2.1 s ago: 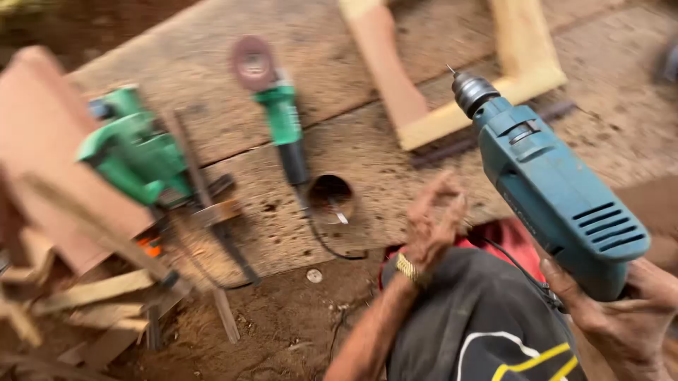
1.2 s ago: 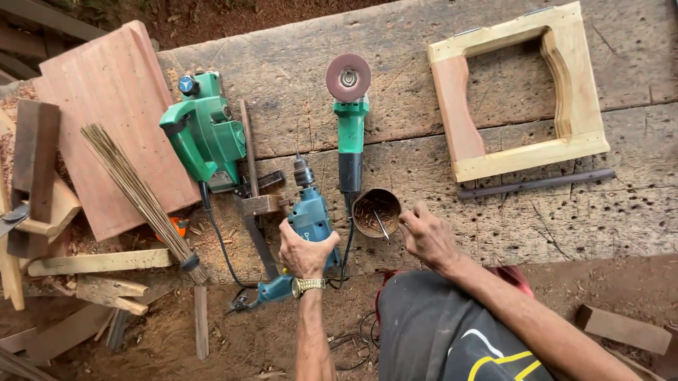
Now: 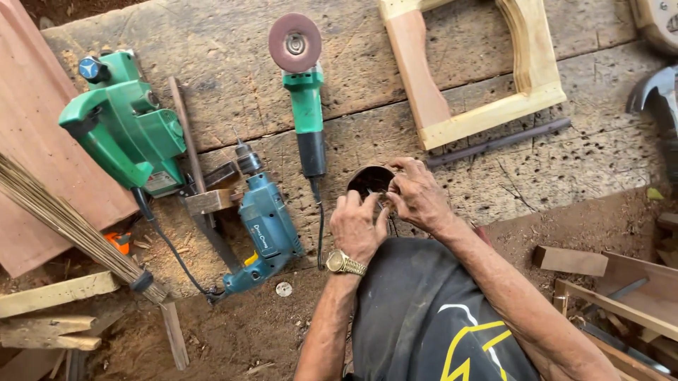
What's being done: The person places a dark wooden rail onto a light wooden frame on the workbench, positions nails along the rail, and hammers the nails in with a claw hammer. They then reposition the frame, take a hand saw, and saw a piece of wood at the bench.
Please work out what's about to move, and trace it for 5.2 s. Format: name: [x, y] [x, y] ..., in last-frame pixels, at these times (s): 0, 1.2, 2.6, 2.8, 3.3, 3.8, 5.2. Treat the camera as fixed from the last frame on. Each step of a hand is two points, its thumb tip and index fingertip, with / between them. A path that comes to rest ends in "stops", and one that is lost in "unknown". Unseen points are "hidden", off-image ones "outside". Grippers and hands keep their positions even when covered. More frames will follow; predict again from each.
round tin can of nails: [372, 186] [357, 183] [368, 186] [369, 185] [374, 186] [377, 205] [377, 205]
silver drill bit: hidden hidden [362, 202] [367, 202] [362, 218] hidden [347, 217]
left hand: [389, 209]/[373, 200] [359, 213]/[347, 203] [357, 210]/[352, 202] [355, 208]/[363, 198] [361, 202]/[351, 206] [361, 192]/[354, 197] [448, 202]/[449, 194]
right hand: [391, 197]/[396, 188] [372, 190]/[374, 185] [406, 194]/[405, 194] [405, 202]/[406, 200] [404, 198]/[399, 191] [426, 195]/[424, 189] [463, 203]/[464, 199]

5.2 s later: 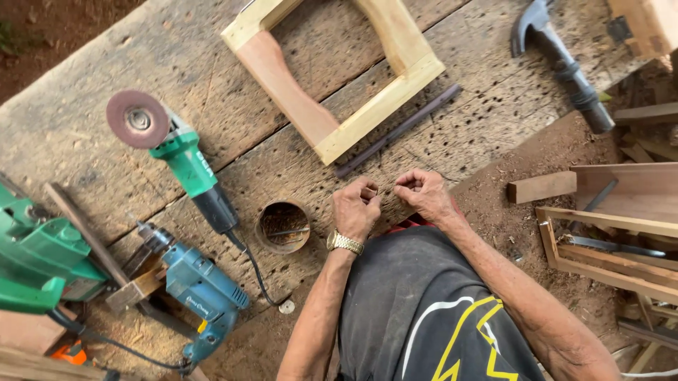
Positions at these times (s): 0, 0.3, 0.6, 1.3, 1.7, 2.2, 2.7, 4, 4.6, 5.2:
light wooden square frame: [333, 55] [333, 55] [333, 55] [333, 55] [336, 81] [382, 79] [393, 64] outside outside outside
dark wooden rail: [398, 131] [398, 131] [398, 123] [411, 164] [482, 156] [528, 124] [540, 57] outside outside outside
small nail: [375, 190] [401, 182] hidden hidden hidden hidden hidden hidden hidden hidden
left hand: [377, 196]/[375, 188] [400, 188]/[398, 181] [372, 166]/[365, 157] [394, 190]/[393, 184] [297, 159]/[316, 122] [462, 115]/[417, 85] [465, 58]/[427, 66] outside outside outside
right hand: [398, 187]/[398, 182] [408, 181]/[410, 177] [409, 180]/[409, 168] [411, 165]/[402, 167] [477, 162]/[471, 160] [521, 142]/[516, 139] [545, 91]/[541, 88] outside outside outside

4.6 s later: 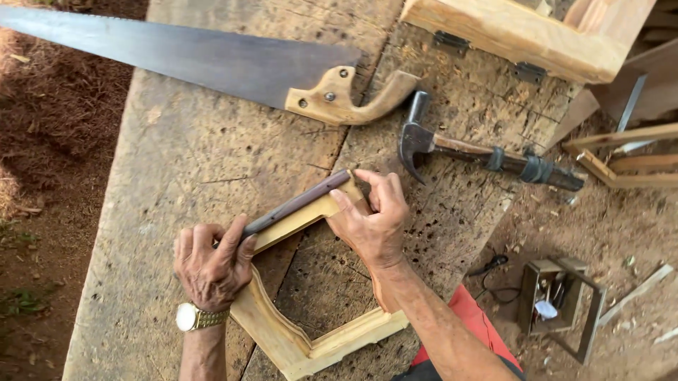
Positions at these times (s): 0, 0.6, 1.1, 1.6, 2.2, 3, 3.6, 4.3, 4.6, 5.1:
light wooden square frame: [316, 275] [351, 250] [327, 221] [304, 194] [299, 193] [306, 217] [351, 208] [253, 282] [239, 283] [237, 278]
dark wooden rail: [278, 214] [291, 207] [290, 198] [286, 195] [271, 201] [275, 208] [280, 206] [260, 221] stops
left hand: [253, 234]/[242, 215] [265, 226]/[257, 205] [262, 217]/[258, 196] [264, 212]/[258, 192] [335, 182]/[325, 159] [333, 187]/[330, 169] [325, 192]/[328, 172] [313, 204]/[313, 180] [310, 209]/[311, 180] [311, 209]/[311, 179]
right hand: [335, 194]/[357, 173] [343, 194]/[363, 177] [369, 190]/[366, 172] [360, 168]/[367, 171] [358, 164]/[366, 173] [371, 178]/[373, 190] [405, 203]/[397, 200] [379, 184]/[375, 173] [383, 186]/[381, 176] [380, 197]/[364, 181]

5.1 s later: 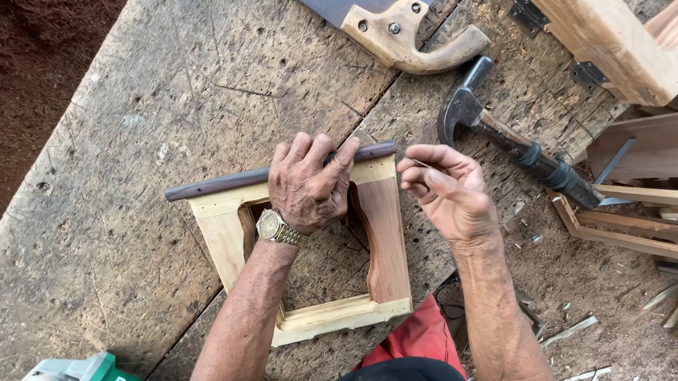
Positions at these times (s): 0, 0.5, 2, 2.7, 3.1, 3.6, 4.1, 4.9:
light wooden square frame: [304, 249] [302, 248] [300, 244] [309, 260] [308, 274] [307, 270] [305, 275] [310, 268]
dark wooden rail: [281, 171] [276, 169] [279, 166] [278, 188] [269, 196] [272, 191] [271, 197] [273, 191]
claw hammer: [515, 146] [515, 146] [515, 146] [479, 254] [441, 240] [482, 249] [441, 230] [469, 257]
small nail: [423, 164] [379, 138] [373, 142] hidden hidden hidden hidden hidden
left hand: [344, 171]/[356, 136] [345, 169]/[356, 133] [341, 166]/[356, 132] [335, 173]/[350, 151] [334, 182]/[346, 158] [330, 176]/[345, 154] [333, 180]/[343, 160] [334, 171]/[344, 152]
right hand: [433, 172]/[415, 150] [381, 152]/[384, 133] [466, 142]/[512, 122] [456, 281]/[474, 238] [449, 277]/[454, 230] [470, 299]/[487, 266] [443, 269]/[445, 236] [464, 288]/[474, 279]

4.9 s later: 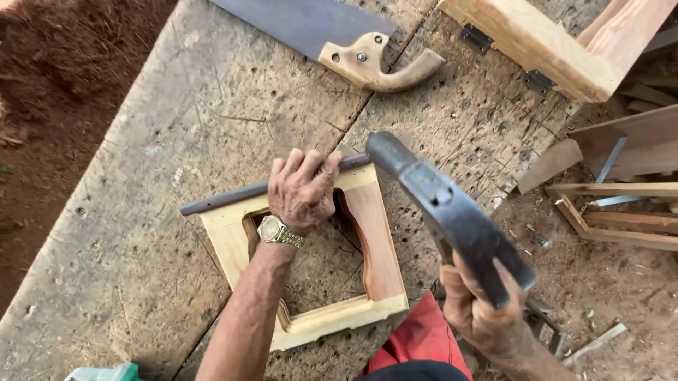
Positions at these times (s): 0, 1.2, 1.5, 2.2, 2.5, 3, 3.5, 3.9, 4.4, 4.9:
light wooden square frame: [308, 255] [306, 253] [302, 253] [311, 276] [312, 261] [291, 275] [350, 322] [368, 300] [391, 279] [391, 285]
dark wooden rail: [278, 185] [279, 186] [278, 186] [266, 220] [228, 225] [223, 241] [292, 290] [314, 252] [334, 236] [341, 243]
claw hammer: [453, 243] [453, 195] [472, 173] stops
left hand: [330, 170]/[337, 151] [328, 176]/[339, 151] [328, 176]/[327, 159] [318, 350]/[315, 334] [324, 327]/[316, 318] [330, 340]/[314, 328] [373, 348]/[357, 352] [381, 354]/[375, 353] [309, 380]/outside [293, 361]/[267, 359]
right hand: [443, 259]/[445, 239] [450, 215]/[462, 191] [427, 249]/[433, 243] [383, 334]/[387, 327] [372, 350]/[370, 337] [377, 354]/[376, 354] [414, 366]/[411, 358] [409, 355]/[383, 343] [442, 346]/[414, 325] [432, 357]/[412, 333]

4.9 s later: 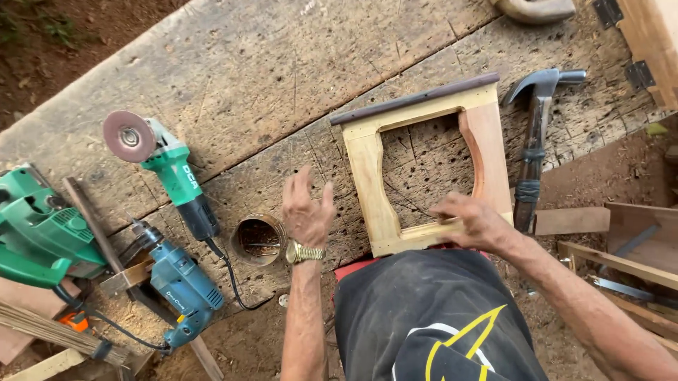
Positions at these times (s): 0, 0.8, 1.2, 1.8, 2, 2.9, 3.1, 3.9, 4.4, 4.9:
light wooden square frame: [427, 169] [429, 166] [429, 154] [426, 150] [425, 146] [423, 124] [420, 128] [422, 137] [421, 146] [418, 153]
dark wooden rail: [414, 98] [416, 99] [417, 86] [415, 85] [413, 82] [412, 72] [411, 79] [415, 82] [416, 87] [412, 88]
claw hammer: [534, 143] [534, 143] [544, 140] [557, 140] [556, 138] [567, 120] [562, 128] [521, 175] [447, 146] [421, 142]
small nail: hidden [356, 182] [353, 103] [353, 102] hidden hidden hidden [355, 110] [355, 110] hidden
left hand: [322, 186]/[305, 171] [379, 161]/[377, 152] [354, 102]/[350, 99] [349, 99]/[346, 95] [350, 101]/[349, 96] [346, 98]/[333, 87] [341, 99]/[332, 93] [338, 101]/[335, 96] [338, 107]/[335, 102] [338, 110]/[335, 104]
right hand: [436, 239]/[428, 212] [429, 148]/[451, 123] [525, 137]/[551, 135] [536, 122]/[547, 132] [536, 119]/[548, 130] [536, 106]/[554, 113] [531, 109]/[548, 117] [520, 96]/[527, 96] [420, 150]/[436, 105] [406, 152]/[407, 117]

